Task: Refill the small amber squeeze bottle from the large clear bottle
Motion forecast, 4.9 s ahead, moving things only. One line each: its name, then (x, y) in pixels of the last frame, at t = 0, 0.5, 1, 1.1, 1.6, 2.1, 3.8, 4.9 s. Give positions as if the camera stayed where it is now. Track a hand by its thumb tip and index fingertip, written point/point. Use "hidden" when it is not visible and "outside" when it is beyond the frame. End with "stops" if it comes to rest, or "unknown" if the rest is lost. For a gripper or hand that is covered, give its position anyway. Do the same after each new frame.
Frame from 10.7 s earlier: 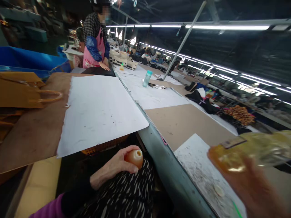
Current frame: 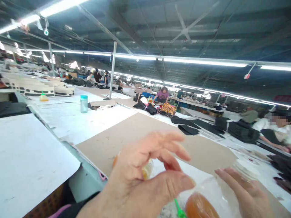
large clear bottle of amber liquid: (216, 199) (220, 204) (230, 215) (233, 216) (239, 217) (226, 210) (220, 210) (216, 206)
white screw cap of the large bottle: (246, 169) (246, 170) (257, 175) (262, 179) (258, 177) (253, 175) (245, 168) (249, 175)
left hand: (188, 175)/(179, 142) (241, 171)/(248, 166) (254, 182)/(251, 180) (252, 182)/(245, 180) (242, 176)/(235, 174) (239, 181)/(231, 177) (239, 175)/(238, 164) (241, 177)/(236, 175)
right hand: (224, 170)/(224, 171) (222, 176)/(220, 173) (226, 178)/(225, 178) (227, 178)/(227, 177) (226, 178)/(227, 175) (219, 174)/(215, 168) (218, 169)/(216, 167) (215, 171)/(214, 166)

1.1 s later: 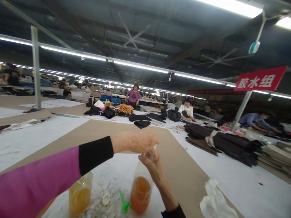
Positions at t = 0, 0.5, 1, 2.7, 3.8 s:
large clear bottle of amber liquid: (143, 184) (145, 182) (140, 182) (138, 184) (135, 183)
white screw cap of the large bottle: (154, 147) (152, 147) (149, 147) (147, 143) (145, 148)
left hand: (151, 151)/(149, 152) (148, 150)/(144, 151) (145, 155)/(142, 154) (143, 151)/(147, 142) (143, 152)/(141, 151)
right hand: (142, 156)/(144, 155) (141, 156)/(143, 154) (138, 155)/(139, 152) (138, 151)/(141, 150) (135, 155)/(139, 150)

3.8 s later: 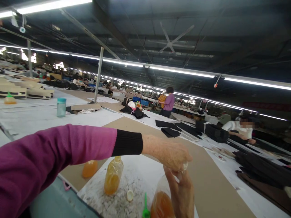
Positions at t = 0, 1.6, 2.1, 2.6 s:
white screw cap of the large bottle: (184, 165) (80, 143) (74, 163) (81, 159)
left hand: (180, 168)/(177, 167) (69, 146)/(78, 138) (70, 166)/(72, 159) (84, 180)/(86, 165)

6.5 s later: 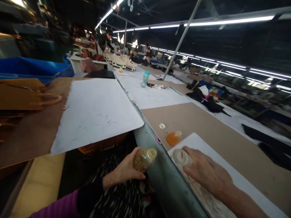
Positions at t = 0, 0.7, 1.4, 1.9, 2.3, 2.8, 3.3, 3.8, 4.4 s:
medium yellowish plastic bottle: (144, 159) (149, 164) (145, 164) (142, 164) (141, 165) stops
large clear bottle of amber liquid: (200, 170) (200, 166) (191, 163) (188, 163) stops
left hand: (145, 180)/(146, 152) (148, 182)/(147, 156) (144, 181)/(144, 156) (141, 180)/(141, 157) (141, 180)/(140, 157) stops
right hand: (186, 165)/(183, 161) (177, 161)/(175, 162) (169, 161)/(168, 163) (168, 161)/(164, 161) (167, 161)/(164, 161) (166, 161)/(162, 161) stops

